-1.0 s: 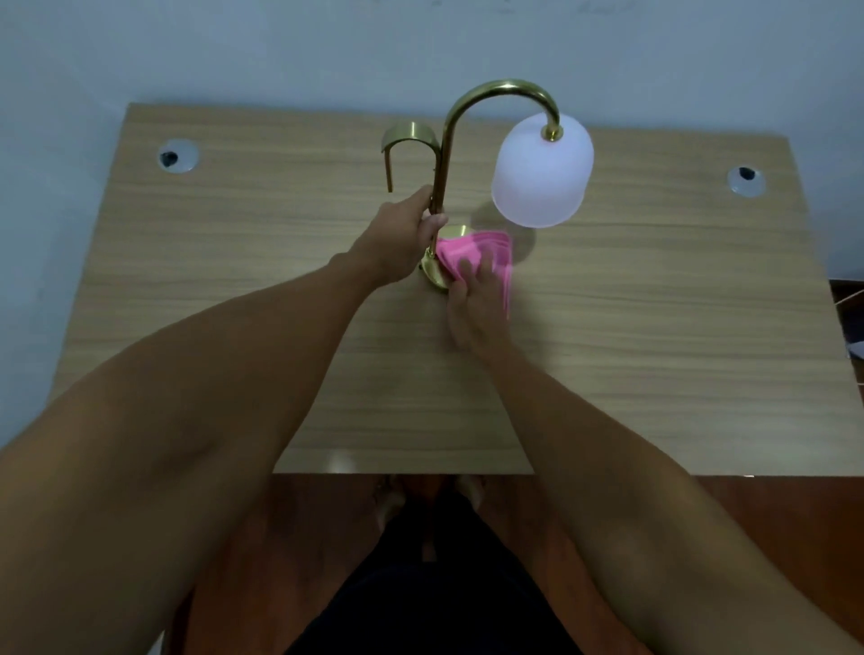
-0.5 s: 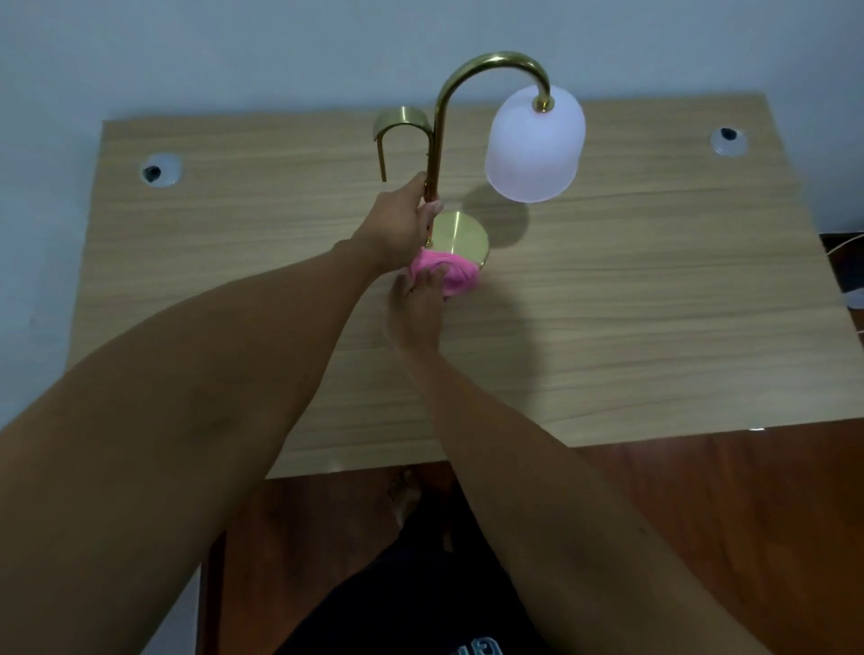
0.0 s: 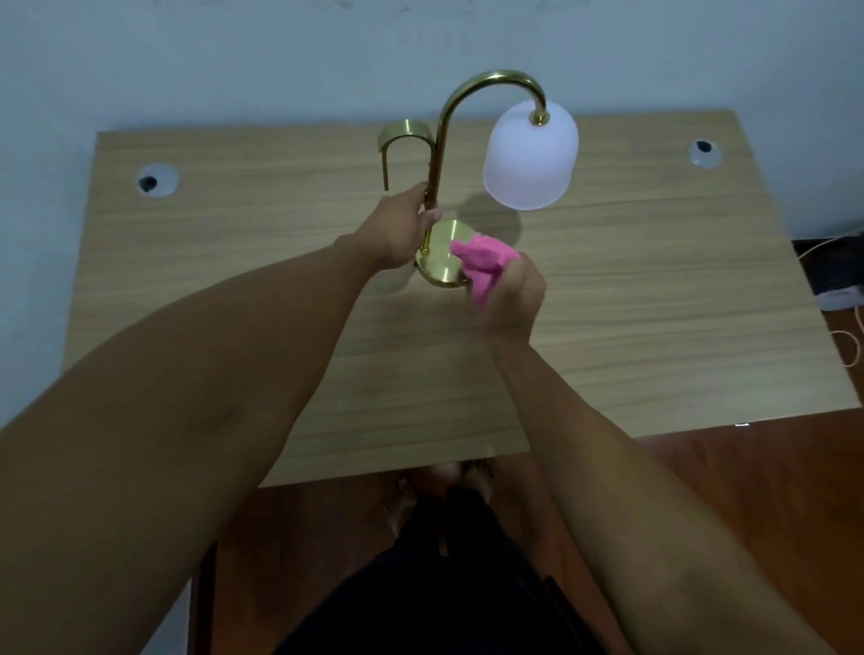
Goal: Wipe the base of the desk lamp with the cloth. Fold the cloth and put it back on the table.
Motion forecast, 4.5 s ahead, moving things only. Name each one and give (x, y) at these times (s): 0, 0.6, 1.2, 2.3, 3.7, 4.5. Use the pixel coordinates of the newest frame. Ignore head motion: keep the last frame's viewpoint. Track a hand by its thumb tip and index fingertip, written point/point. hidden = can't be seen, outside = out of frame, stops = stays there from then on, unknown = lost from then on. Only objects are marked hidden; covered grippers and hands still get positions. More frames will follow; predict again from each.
pink cloth: (485, 262) (440, 282) (524, 297) (418, 300) (620, 343) (650, 348)
left hand: (438, 209)/(435, 211) (435, 207)/(435, 208) (424, 250)/(413, 245) (439, 199)/(434, 198) (594, 322)/(585, 321) (631, 334)/(594, 325)
right hand: (512, 260)/(476, 258) (451, 316)/(445, 283) (553, 274)/(527, 278) (440, 281)/(420, 280) (657, 318)/(641, 311) (708, 326)/(700, 317)

